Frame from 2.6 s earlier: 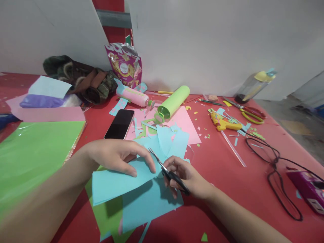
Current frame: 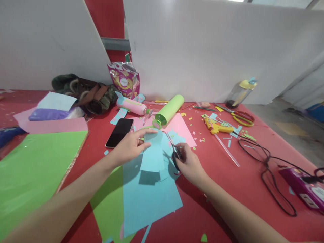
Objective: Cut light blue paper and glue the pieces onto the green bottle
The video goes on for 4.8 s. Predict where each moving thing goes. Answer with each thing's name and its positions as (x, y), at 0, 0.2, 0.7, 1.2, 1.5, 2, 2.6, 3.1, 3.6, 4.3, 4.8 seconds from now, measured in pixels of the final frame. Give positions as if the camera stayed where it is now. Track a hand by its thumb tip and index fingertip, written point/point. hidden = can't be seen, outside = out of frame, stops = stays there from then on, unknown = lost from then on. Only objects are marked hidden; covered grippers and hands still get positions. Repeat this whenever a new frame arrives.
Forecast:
black-handled scissors: (174, 150) (178, 147) (184, 143) stops
light blue paper piece with rounded end: (153, 153) (153, 157) (157, 159) (176, 150) (166, 160) (163, 171) stops
left hand: (151, 144)/(156, 133) (155, 146)/(156, 134) (161, 148)/(155, 138) (154, 149)/(157, 141) (156, 150)/(160, 142) (163, 153)/(164, 156) (164, 150)/(165, 154) (164, 153)/(166, 154) stops
right hand: (174, 157)/(174, 148) (184, 153)/(181, 145) (175, 162)/(163, 156) (180, 145)/(182, 151) (174, 150)/(172, 148) (168, 153)/(166, 152) (169, 153)/(166, 157) (166, 152)/(165, 155) (166, 152)/(165, 155) stops

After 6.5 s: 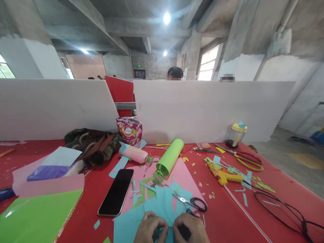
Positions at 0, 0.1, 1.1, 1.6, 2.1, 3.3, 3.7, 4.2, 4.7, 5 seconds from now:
light blue paper piece with rounded end: (170, 235) (170, 235) outside outside outside outside (152, 230) (143, 231) (145, 229) (151, 224)
light blue paper piece with rounded end: hidden hidden hidden hidden hidden hidden outside outside (162, 235) (169, 240)
right hand: (177, 226)/(174, 233) (178, 224)/(174, 231) (178, 228)/(173, 238) (174, 228)/(171, 236) (178, 219)/(176, 229) (175, 218)/(172, 221) (168, 242)/(166, 221) outside/(162, 224) outside/(164, 232) (178, 226)/(165, 227)

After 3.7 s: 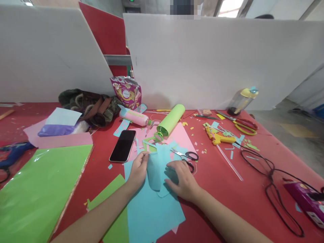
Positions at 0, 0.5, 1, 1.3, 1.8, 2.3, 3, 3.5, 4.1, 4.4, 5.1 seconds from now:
light blue paper piece with rounded end: (154, 171) (148, 171) (150, 171) (154, 168) (159, 148) (169, 158) (166, 159) (163, 166) (156, 183) (165, 165) (175, 159)
light blue paper piece with rounded end: (164, 181) (164, 181) (162, 174) (168, 177) (184, 151) (177, 159) (176, 156) (180, 170) (173, 178) (171, 159) (177, 154)
left hand: (150, 153)/(152, 158) (148, 151)/(149, 154) (149, 151)/(148, 157) (153, 154)/(151, 155) (156, 144)/(153, 132) (163, 144)/(167, 141) (166, 150)/(169, 146) (162, 148)/(157, 141) (176, 155)/(171, 150) (168, 142)/(176, 148) (182, 158)/(181, 158)
right hand: (167, 178)/(166, 167) (162, 187)/(163, 169) (162, 182)/(164, 173) (175, 170)/(165, 170) (191, 141)/(187, 141) (183, 143)/(179, 141) (181, 144)/(179, 146) (186, 147)/(185, 149) (171, 153)/(170, 154) (181, 142)/(180, 142) (185, 138)/(183, 135)

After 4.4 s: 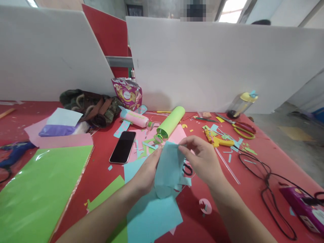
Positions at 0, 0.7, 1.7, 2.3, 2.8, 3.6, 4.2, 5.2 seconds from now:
light blue paper piece with rounded end: (165, 169) (174, 163) (174, 164) (175, 164) (162, 183) (166, 170) (167, 173) (167, 173)
light blue paper piece with rounded end: (170, 165) (175, 161) (176, 162) (176, 162) (175, 169) (168, 170) (168, 173) (168, 173)
left hand: (168, 147)/(175, 153) (180, 163)/(179, 162) (181, 164)/(182, 163) (181, 163)/(182, 160) (174, 161)/(178, 164) (167, 152)/(166, 163) (167, 153)/(166, 164) (166, 154)/(171, 161)
right hand: (180, 147)/(179, 147) (184, 143)/(182, 139) (185, 142)/(181, 141) (184, 143)/(182, 141) (183, 146)/(180, 145) (176, 150)/(174, 148) (179, 149)/(173, 147) (175, 155)/(178, 154)

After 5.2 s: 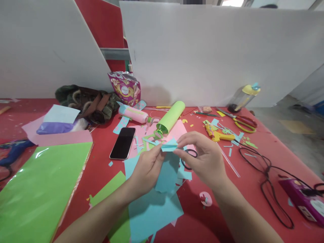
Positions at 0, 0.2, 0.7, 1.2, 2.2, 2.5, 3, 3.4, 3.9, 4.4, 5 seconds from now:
light blue paper piece with rounded end: (168, 169) (168, 170) (170, 169) (170, 168) (168, 168) (167, 179) (166, 178) (167, 176) (167, 174) stops
light blue paper piece with rounded end: (169, 169) (169, 170) (171, 169) (171, 168) (169, 168) (168, 179) (167, 178) (168, 176) (168, 174) stops
left hand: (166, 150)/(172, 156) (166, 150)/(171, 156) (167, 151)/(171, 157) (165, 153)/(168, 163) (169, 154)/(172, 153) (167, 153)/(169, 154) (169, 155)/(168, 154) (168, 153)/(168, 150) (164, 150)/(165, 151) (159, 146)/(162, 146) (160, 147)/(163, 151)
right hand: (175, 150)/(179, 149) (174, 149)/(176, 145) (174, 147)/(175, 146) (175, 148)/(179, 152) (171, 153)/(176, 160) (169, 154)/(175, 161) (167, 154)/(173, 160) (170, 151)/(174, 158) (168, 152)/(174, 157) (171, 149)/(175, 155) (170, 150)/(173, 157)

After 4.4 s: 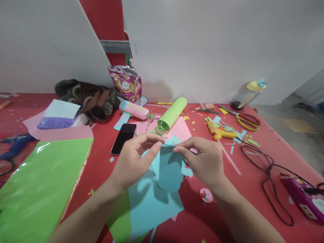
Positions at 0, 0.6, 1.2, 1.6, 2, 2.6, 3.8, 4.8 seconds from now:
light blue paper piece with rounded end: (171, 168) (169, 170) (168, 172) (166, 159) (166, 156) (167, 160) (167, 166) (174, 180)
light blue paper piece with rounded end: (171, 168) (170, 170) (169, 172) (167, 159) (167, 156) (168, 160) (168, 166) (177, 180)
left hand: (161, 143)/(165, 143) (161, 144)/(165, 147) (167, 148)/(169, 150) (165, 149)/(167, 152) (166, 150)/(168, 153) (166, 149)/(167, 154) (164, 146)/(168, 148) (168, 154)/(171, 154)
right hand: (173, 146)/(177, 152) (172, 147)/(175, 154) (170, 148)/(175, 155) (172, 149)/(171, 153) (177, 150)/(174, 155) (175, 151)/(173, 156) (175, 149)/(174, 147) (182, 147)/(173, 152)

